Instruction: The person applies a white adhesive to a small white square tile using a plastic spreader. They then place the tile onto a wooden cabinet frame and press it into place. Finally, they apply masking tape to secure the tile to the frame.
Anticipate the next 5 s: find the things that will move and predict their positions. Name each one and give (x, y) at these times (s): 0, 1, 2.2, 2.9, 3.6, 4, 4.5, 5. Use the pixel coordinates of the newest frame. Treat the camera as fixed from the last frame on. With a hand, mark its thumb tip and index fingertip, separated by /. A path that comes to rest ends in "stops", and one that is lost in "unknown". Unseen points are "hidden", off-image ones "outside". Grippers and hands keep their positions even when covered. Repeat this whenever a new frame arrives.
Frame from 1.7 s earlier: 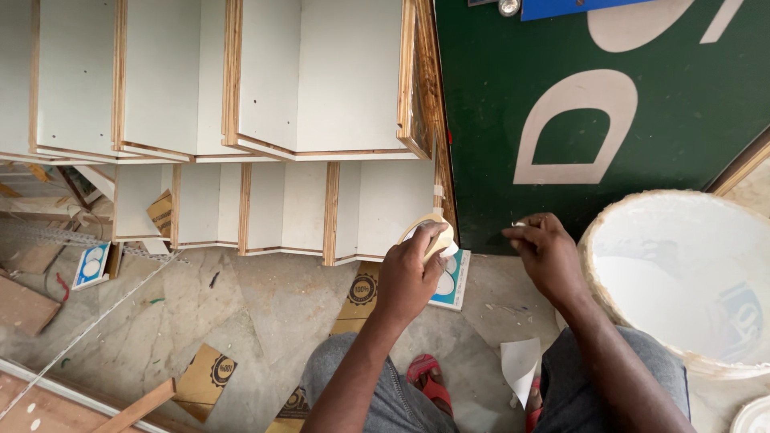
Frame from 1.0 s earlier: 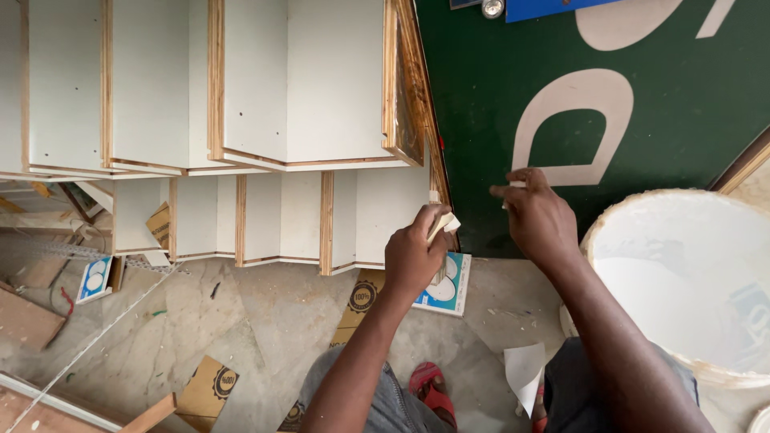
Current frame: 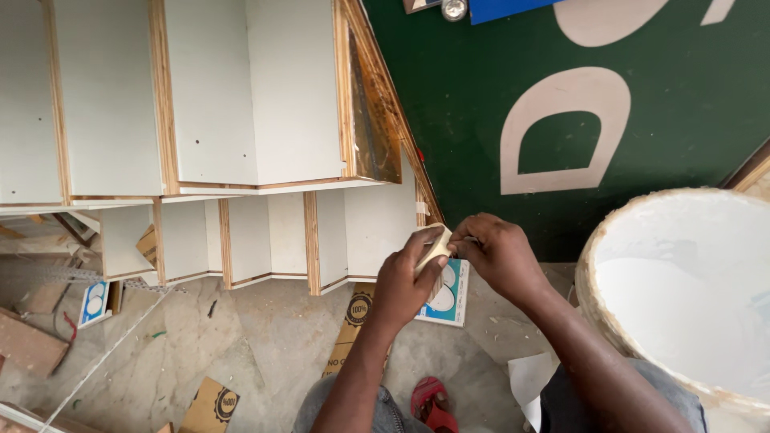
roll of masking tape: (432, 244) (418, 249) (368, 240) (378, 223) (392, 201) (370, 178) (370, 184) (368, 188)
short strip of masking tape: hidden hidden (479, 206) (414, 168) hidden hidden hidden hidden
left hand: (445, 257)/(440, 229) (434, 261)/(440, 234) (362, 243)/(368, 223) (428, 236)/(423, 181) (418, 180)/(407, 172) (406, 175)/(393, 166) (406, 180)/(393, 167) (405, 185)/(391, 169)
right hand: (454, 246)/(459, 241) (449, 254)/(451, 233) (497, 210)/(496, 209) (428, 172)/(426, 175) (409, 172)/(395, 163) (405, 167)/(389, 162) stops

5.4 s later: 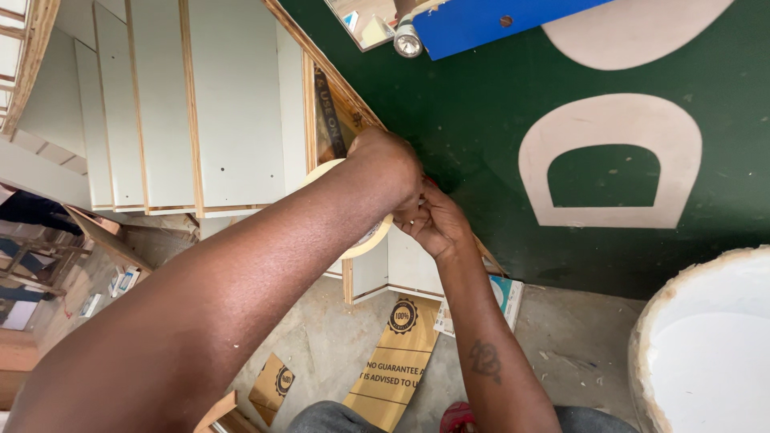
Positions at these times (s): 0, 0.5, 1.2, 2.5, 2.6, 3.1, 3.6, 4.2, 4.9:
roll of masking tape: (354, 220) (356, 222) (355, 228) (352, 230) (354, 231) (355, 232) (352, 233) (355, 237) (355, 278)
short strip of masking tape: hidden hidden (423, 186) (429, 189) (430, 190) hidden hidden hidden (411, 176)
left hand: (395, 218)/(387, 191) (397, 215)/(387, 188) (393, 207)/(378, 193) (386, 205)/(380, 195) (389, 204)/(381, 193) (403, 231)/(383, 189) (406, 221)/(387, 189) (394, 216)/(384, 193) (396, 245)/(389, 229)
right hand: (417, 181)/(408, 178) (414, 187)/(411, 182) (425, 192)/(434, 191) (424, 188)/(438, 195) (424, 187)/(438, 194) (418, 194)/(413, 188) (414, 188)/(411, 180) (400, 191)/(388, 184) (383, 195)/(373, 193)

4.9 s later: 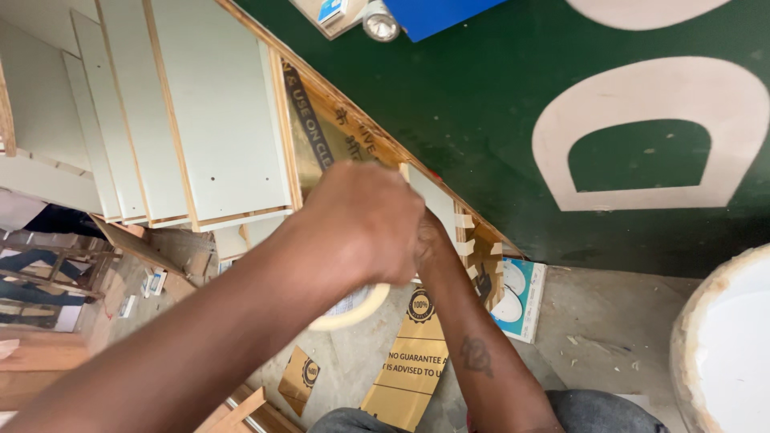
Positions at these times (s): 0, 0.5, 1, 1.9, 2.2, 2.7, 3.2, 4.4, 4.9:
roll of masking tape: (346, 298) (321, 383) outside (347, 377) (359, 383) (383, 338) (380, 348) (266, 388) (243, 393)
left hand: (391, 258)/(382, 237) (350, 351)/(347, 321) (353, 408)/(350, 386) (356, 345)/(350, 313) (372, 345)/(365, 309) (388, 295)/(358, 244) (359, 304)/(369, 286) (326, 428)/(245, 399) (320, 411)/(233, 423)
right hand: (377, 188)/(367, 185) (427, 172)/(415, 162) (406, 154)/(409, 164) (422, 157)/(427, 151) (421, 154)/(427, 153) (424, 164)/(427, 162) (435, 187)/(433, 185) (331, 409)/(303, 402) (330, 386)/(316, 393)

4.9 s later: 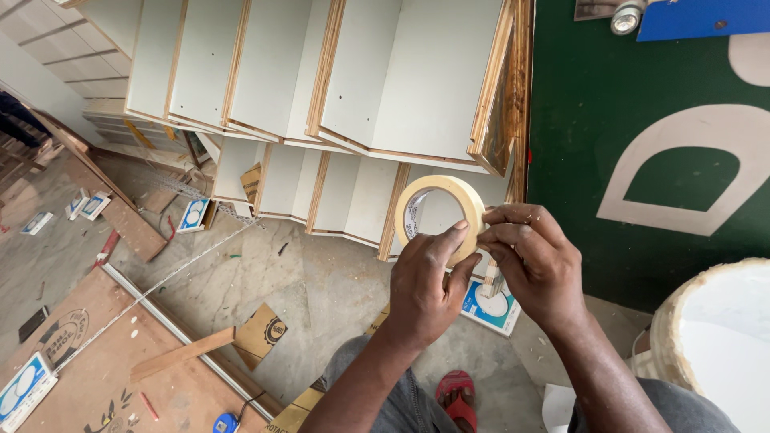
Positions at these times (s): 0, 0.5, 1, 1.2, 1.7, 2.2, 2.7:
roll of masking tape: (439, 221) (437, 222) (437, 221) (437, 223) (444, 226) (462, 236) (484, 265)
left hand: (478, 255)/(459, 222) (477, 253)/(460, 222) (476, 253)/(456, 222) (475, 254)/(454, 221) (472, 257)/(461, 219) (473, 255)/(457, 215) (490, 263)/(476, 227)

